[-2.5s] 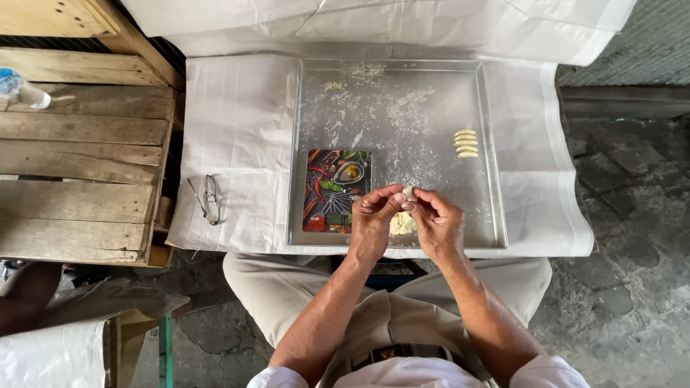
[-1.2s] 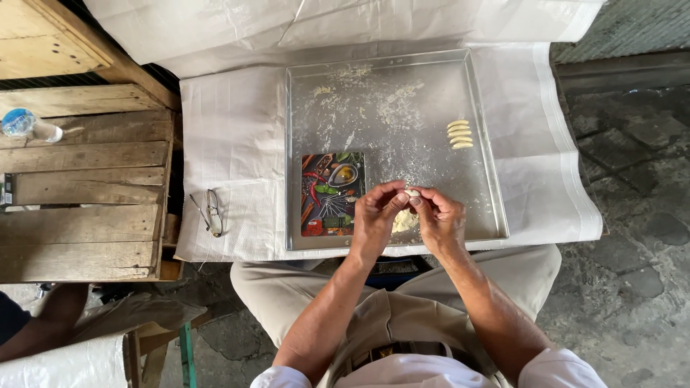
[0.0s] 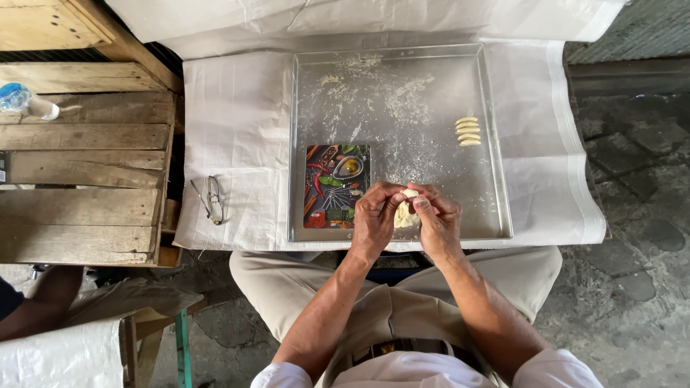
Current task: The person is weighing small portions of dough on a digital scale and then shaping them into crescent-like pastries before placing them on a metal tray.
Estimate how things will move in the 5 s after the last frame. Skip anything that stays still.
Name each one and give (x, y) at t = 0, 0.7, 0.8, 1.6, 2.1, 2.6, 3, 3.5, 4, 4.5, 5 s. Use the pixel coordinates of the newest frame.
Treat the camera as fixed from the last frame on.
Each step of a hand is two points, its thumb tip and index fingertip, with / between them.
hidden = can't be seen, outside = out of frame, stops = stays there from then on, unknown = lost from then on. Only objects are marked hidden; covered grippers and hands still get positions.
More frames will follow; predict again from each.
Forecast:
small dough piece (crescent pastry): (410, 193) (413, 199) (412, 197) (407, 201) (416, 196) (410, 193) (395, 213) hidden hidden hidden (392, 198)
left hand: (402, 193)/(409, 190) (406, 196)/(408, 193) (402, 195)/(405, 190) (405, 202)/(413, 192) (408, 206)/(413, 185) (401, 196)/(411, 190) (419, 206)/(417, 199) (370, 188)/(381, 155) (372, 187)/(384, 134) (348, 167)/(383, 125) (347, 172)/(384, 143)
right hand: (417, 198)/(409, 189) (414, 197)/(412, 190) (411, 195)/(409, 189) (412, 196)/(406, 210) (417, 196)/(414, 203) (406, 197)/(409, 210) (412, 197)/(410, 187) (400, 212)/(388, 182) (389, 236)/(376, 156) (389, 166)/(400, 114) (412, 139)/(396, 102)

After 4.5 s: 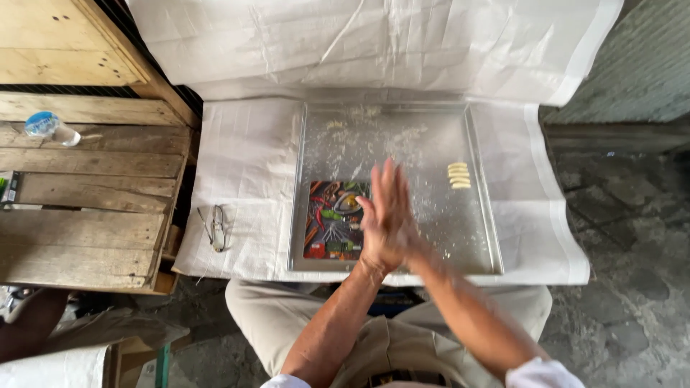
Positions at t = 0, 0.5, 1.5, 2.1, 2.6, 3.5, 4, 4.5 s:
small dough piece (crescent pastry): hidden (392, 230) (385, 210) (395, 221) (395, 225) (400, 231) (406, 230) (407, 231)
left hand: (354, 198)/(386, 163) (351, 204)/(385, 180) (340, 196)/(378, 169) (387, 224)/(388, 212) (393, 227)/(393, 217) (406, 235)/(402, 222) (403, 235)/(405, 228) (407, 238)/(410, 229)
right hand: (391, 198)/(401, 154) (412, 175)/(397, 144) (383, 225)/(389, 207) (402, 226)/(405, 211) (410, 222)/(407, 222) (412, 226)/(410, 226) (414, 229)/(411, 227) (412, 233)/(413, 231)

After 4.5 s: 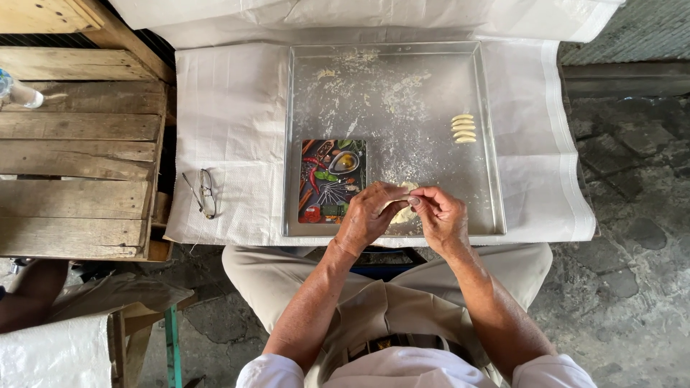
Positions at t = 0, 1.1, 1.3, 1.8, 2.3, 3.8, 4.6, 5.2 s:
small dough piece (crescent pastry): (408, 194) (415, 197) (417, 194) (457, 159) (462, 146) stops
left hand: (407, 202)/(411, 193) (408, 202)/(410, 195) (408, 201)/(410, 193) (386, 203)/(385, 191) (355, 214)/(358, 199) (354, 217)/(356, 205) (354, 219)/(357, 208) (349, 219)/(351, 209)
right hand: (412, 196)/(413, 193) (416, 199)/(414, 193) (422, 197)/(419, 186) (460, 159)/(457, 159) (468, 149)/(465, 146) (467, 150)/(469, 139) (466, 151)/(463, 145) (471, 151)/(461, 146)

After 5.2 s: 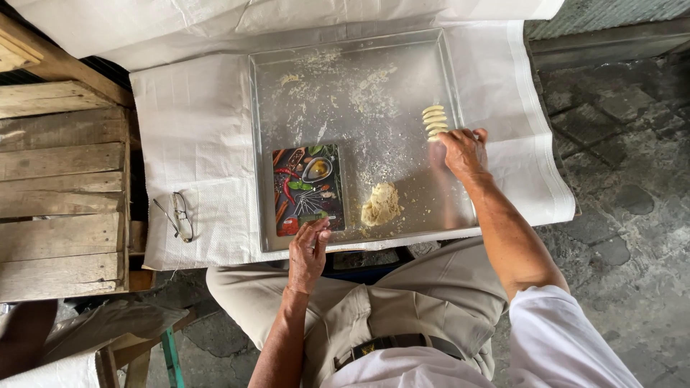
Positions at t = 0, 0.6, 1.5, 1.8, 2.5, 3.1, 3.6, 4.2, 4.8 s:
small rough dough piece: hidden hidden hidden hidden hidden (407, 193) (384, 201) (377, 207) hidden
left hand: (327, 231)/(329, 219) (373, 216)/(370, 201) (392, 211)/(388, 200) (392, 211)/(389, 200) (388, 208)/(386, 203) (399, 209)/(393, 190) (386, 200)/(389, 194) (370, 206)/(370, 203) (337, 184)/(340, 178)
right hand: (449, 142)/(438, 138) (398, 192)/(391, 189) (389, 209)/(390, 196) (393, 202)/(392, 195) (396, 204)/(394, 197) (410, 189)/(410, 176) (383, 201)/(386, 194) (387, 198)/(383, 205) (420, 186)/(409, 193)

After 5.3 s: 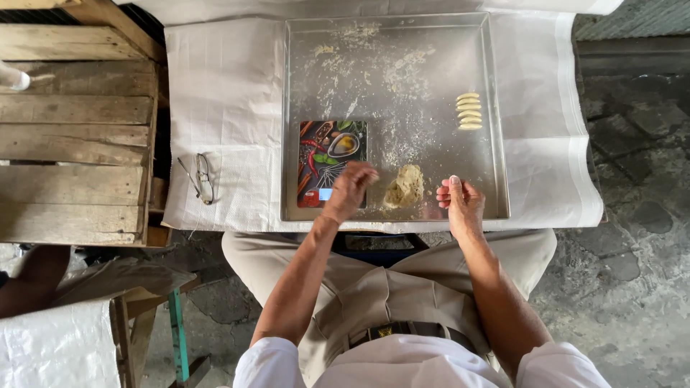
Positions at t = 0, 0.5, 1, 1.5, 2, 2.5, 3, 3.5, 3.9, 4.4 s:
small rough dough piece: hidden (330, 159) (330, 161) (330, 161) (330, 161) (332, 162) (387, 194) (357, 175) (336, 162) (336, 166)
left hand: (377, 178)/(379, 176) (330, 154)/(329, 153) (302, 148)/(296, 130) (293, 152)/(288, 133) (293, 153)/(290, 136) (335, 165)/(330, 156) (387, 198)/(390, 194) (371, 195)/(375, 191) (333, 157)/(330, 151) (288, 157)/(287, 143)
right hand: (455, 177)/(443, 183) (453, 177)/(441, 182) (451, 176)/(440, 182) (452, 177)/(441, 181) (451, 176)/(441, 182) (444, 181)/(436, 184) (388, 197)/(388, 190) (405, 198)/(402, 193) (423, 185)/(417, 182) (454, 171)/(452, 165)

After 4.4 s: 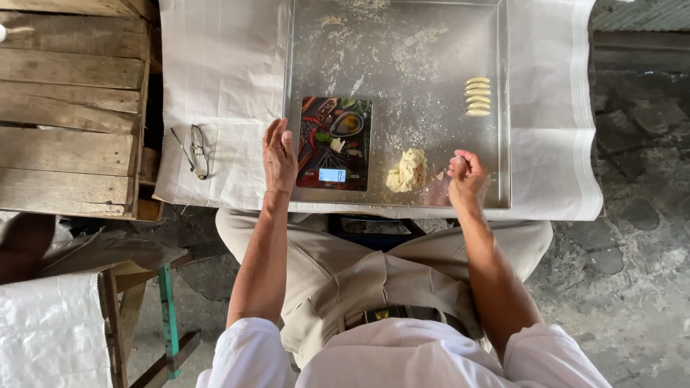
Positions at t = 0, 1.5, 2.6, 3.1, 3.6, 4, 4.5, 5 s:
left hand: (287, 134)/(287, 119) (296, 137)/(296, 127) (295, 138)/(296, 128) (296, 136)/(296, 127) (299, 137)/(291, 119) (304, 139)/(298, 122) stops
right hand: (458, 158)/(456, 151) (415, 198)/(417, 197) (437, 172)/(431, 165) (446, 170)/(441, 163) stops

